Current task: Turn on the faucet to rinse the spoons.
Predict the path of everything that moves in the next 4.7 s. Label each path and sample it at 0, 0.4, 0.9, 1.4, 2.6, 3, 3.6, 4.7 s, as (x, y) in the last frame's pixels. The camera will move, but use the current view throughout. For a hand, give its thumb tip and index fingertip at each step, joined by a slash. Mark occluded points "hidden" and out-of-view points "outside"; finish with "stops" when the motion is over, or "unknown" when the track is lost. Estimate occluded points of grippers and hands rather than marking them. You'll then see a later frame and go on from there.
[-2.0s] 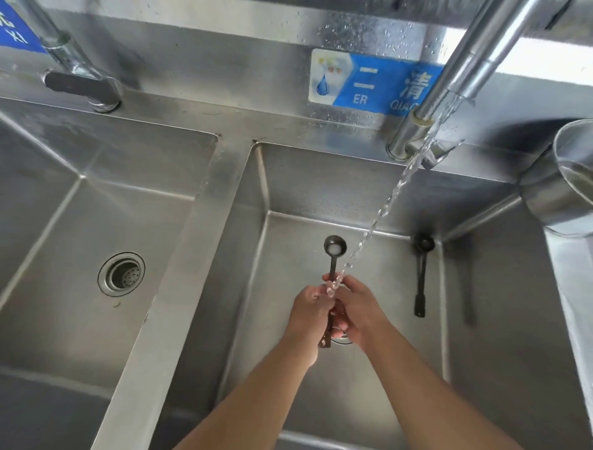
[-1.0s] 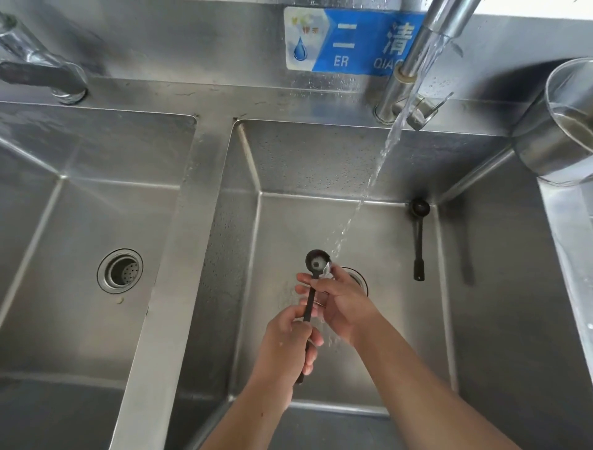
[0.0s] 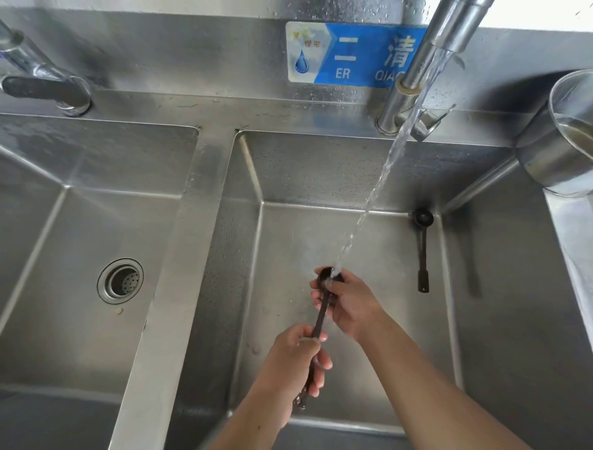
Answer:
dark brown long-handled measuring spoon: (317, 332) (315, 337) (318, 314) (313, 312) (313, 339) (323, 342) (328, 337) (341, 255)
left hand: (313, 347)/(326, 343) (327, 295)/(330, 304) (323, 301)/(327, 313) (321, 302)/(326, 315) (313, 277)/(308, 313) (327, 270)/(327, 307) (331, 290)/(332, 293) (342, 242)/(346, 270)
right hand: (323, 287)/(314, 275) (329, 284)/(314, 273) (325, 273)/(313, 266) (316, 283)/(306, 272) (312, 288)/(299, 270) (328, 237)/(326, 275) (311, 266)/(316, 264) (334, 177)/(337, 187)

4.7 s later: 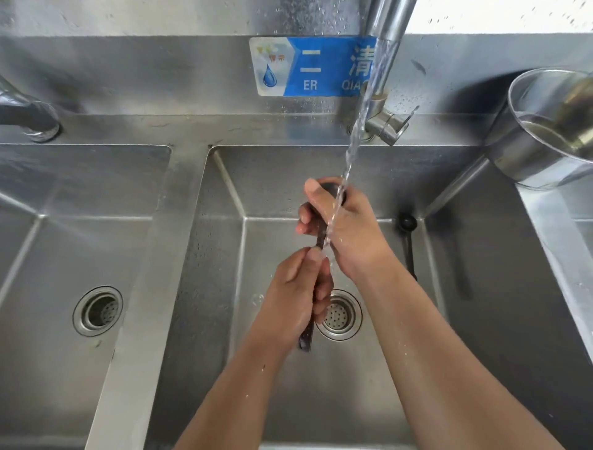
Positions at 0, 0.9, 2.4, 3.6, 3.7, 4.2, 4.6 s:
dark brown long-handled measuring spoon: (319, 263) (317, 271) (383, 308) (383, 255) stops
left hand: (319, 249)/(325, 278) (306, 303)/(310, 325) (377, 340)/(386, 355) (379, 284)/(382, 291) (383, 285)/(386, 289) (383, 287)/(378, 287) (379, 285)/(381, 288)
right hand: (305, 184)/(309, 193) (348, 174)/(319, 189) (386, 268)/(393, 259) (389, 257)/(387, 265) stops

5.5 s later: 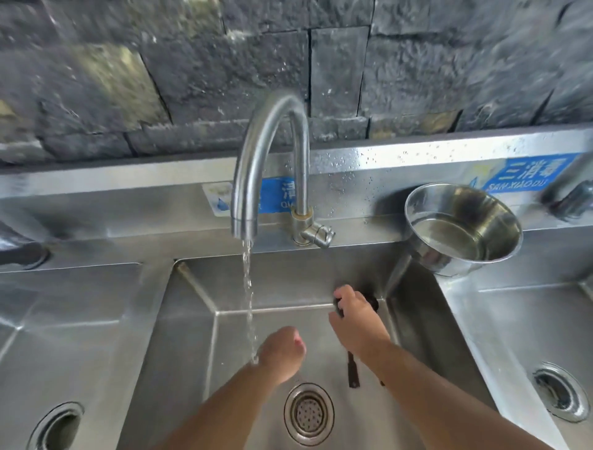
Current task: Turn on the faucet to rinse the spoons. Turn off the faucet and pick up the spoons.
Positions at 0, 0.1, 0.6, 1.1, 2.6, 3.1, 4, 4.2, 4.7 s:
dark brown long-handled measuring spoon: (349, 351) (349, 351) (349, 351) (349, 351) (349, 351) (349, 351) (350, 339) (350, 339) (349, 345)
dark brown long-handled measuring spoon: (374, 320) (374, 320) (374, 320) (374, 320) (374, 320) (374, 320) (378, 339) (377, 339) (374, 345)
left hand: (293, 338)/(297, 345) (288, 319)/(292, 317) (299, 271)/(276, 230) (288, 272)/(267, 233) (284, 287)/(266, 236) (286, 291)/(281, 270) (353, 339)/(346, 342) (352, 336)/(346, 344) (352, 342)/(347, 347)
right hand: (334, 313)/(337, 297) (329, 294)/(337, 272) (308, 239)/(331, 206) (317, 234)/(317, 222) (318, 231)/(324, 235) (349, 294)/(351, 276) (380, 336)/(387, 340) (376, 338)/(382, 342) (373, 344)/(374, 353)

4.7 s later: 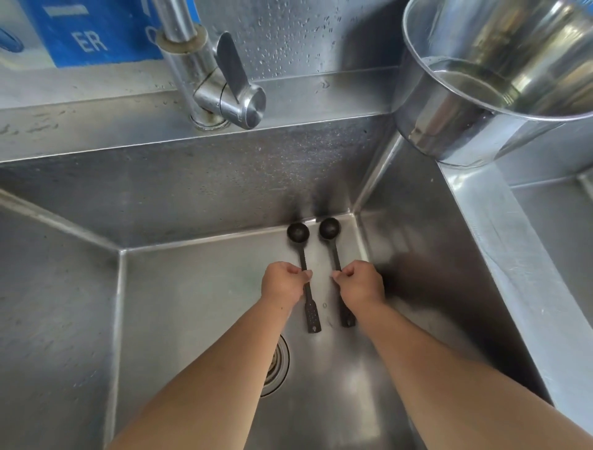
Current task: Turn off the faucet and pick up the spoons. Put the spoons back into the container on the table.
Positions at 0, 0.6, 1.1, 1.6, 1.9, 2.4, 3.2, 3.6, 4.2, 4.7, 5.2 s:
dark brown long-handled measuring spoon: (306, 276) (267, 301) hidden hidden hidden hidden hidden hidden hidden hidden hidden
dark brown long-handled measuring spoon: (338, 272) (336, 290) hidden hidden hidden hidden hidden hidden hidden hidden hidden
left hand: (310, 271)/(305, 278) (275, 281)/(273, 283) outside unknown
right hand: (337, 271)/(339, 281) (332, 277)/(343, 296) unknown

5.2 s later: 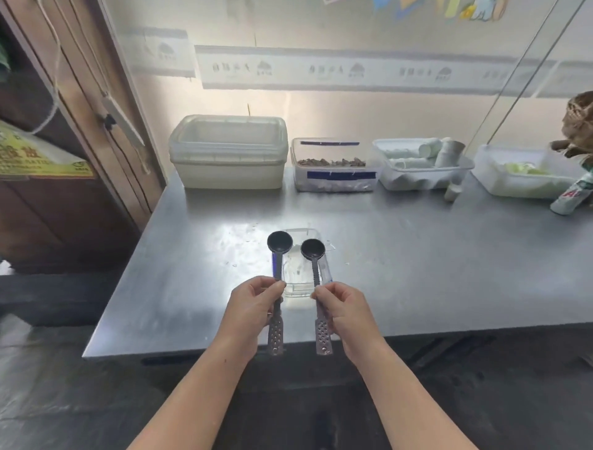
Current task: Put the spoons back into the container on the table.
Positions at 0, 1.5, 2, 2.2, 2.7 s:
dark brown long-handled measuring spoon: (277, 292) (293, 262) (293, 263) (293, 263) (293, 258)
dark brown long-handled measuring spoon: (319, 295) (312, 260) (312, 261) (312, 261) (307, 260)
left hand: (284, 283)/(285, 287) (293, 261)/(294, 263) (291, 263)/(291, 261) (291, 263)/(291, 263) (283, 259)/(288, 259)
right hand: (315, 289)/(313, 301) (311, 259)/(316, 266) (314, 260)/(315, 270) (315, 261)/(314, 269) (319, 256)/(317, 264)

